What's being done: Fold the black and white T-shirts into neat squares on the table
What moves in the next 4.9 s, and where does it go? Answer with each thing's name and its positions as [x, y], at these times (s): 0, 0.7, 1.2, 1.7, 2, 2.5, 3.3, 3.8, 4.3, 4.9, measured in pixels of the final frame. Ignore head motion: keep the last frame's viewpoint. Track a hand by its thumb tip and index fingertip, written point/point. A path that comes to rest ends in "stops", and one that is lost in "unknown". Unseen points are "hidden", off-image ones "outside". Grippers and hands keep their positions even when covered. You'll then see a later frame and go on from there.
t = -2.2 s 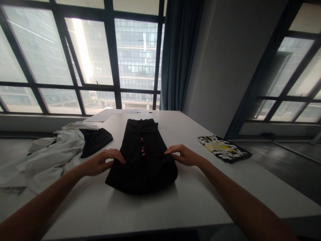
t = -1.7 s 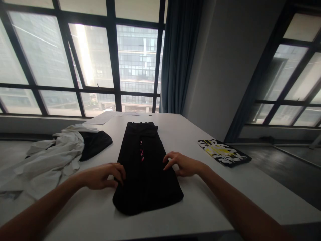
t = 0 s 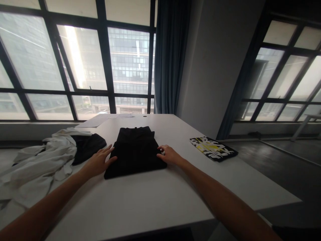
black T-shirt with pink print: [135, 153] [135, 153] [139, 150] [138, 158] [136, 154] [136, 154] [135, 155] [136, 155] [144, 152] [176, 131]
left hand: [116, 157]/[115, 147] [108, 167]/[114, 162] [110, 159]/[117, 157] [110, 152]/[113, 153] [117, 152]/[115, 145] [127, 159]/[130, 150] [121, 157]/[121, 149] [115, 160]/[118, 153] [119, 158]/[119, 151] [120, 164]/[120, 156]
right hand: [157, 154]/[157, 149] [167, 156]/[157, 150] [165, 152]/[160, 153] [167, 144]/[164, 145] [155, 146]/[156, 143] [149, 150]/[148, 142] [149, 154]/[151, 148] [155, 149]/[160, 150] [165, 143]/[167, 137] [188, 123]/[189, 120]

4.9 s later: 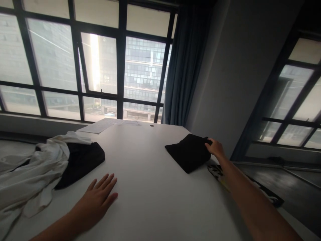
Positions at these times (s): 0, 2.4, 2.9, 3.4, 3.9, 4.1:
black T-shirt with pink print: [190, 153] [209, 156] stops
black T-shirt with white lettering: [82, 161] [115, 174] [127, 178] [129, 175] [142, 184] [143, 173]
crumpled white T-shirt: [35, 171] [36, 185] [35, 173] outside stops
left hand: [115, 194]/[118, 179] [96, 160]/[95, 157] [88, 158]/[81, 160] [114, 160]/[113, 159] [161, 170]/[164, 169] [145, 162]/[144, 158]
right hand: [206, 143]/[206, 140] [172, 185]/[166, 186] [199, 173]/[195, 171] [180, 186]/[178, 168] [166, 183]/[162, 180] [191, 162]/[186, 156]

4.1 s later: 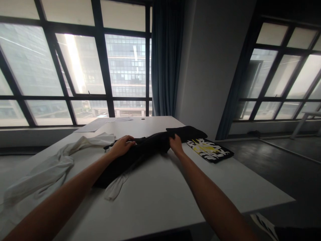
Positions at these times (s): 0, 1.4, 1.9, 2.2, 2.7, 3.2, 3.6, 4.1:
black T-shirt with white lettering: [135, 151] [157, 157] [151, 152] [147, 152] [143, 148] [137, 152] [138, 152] [144, 160]
crumpled white T-shirt: [50, 169] [61, 160] [61, 156] [60, 155] stops
left hand: [135, 141]/[134, 140] [82, 151]/[73, 145] [73, 163]/[80, 160] unknown
right hand: [170, 137]/[168, 135] [163, 154]/[167, 147] [159, 150]/[160, 141] [166, 141]/[166, 138] [178, 145]/[174, 133] [164, 152]/[159, 149] [162, 159]/[161, 153] [168, 148]/[171, 149]

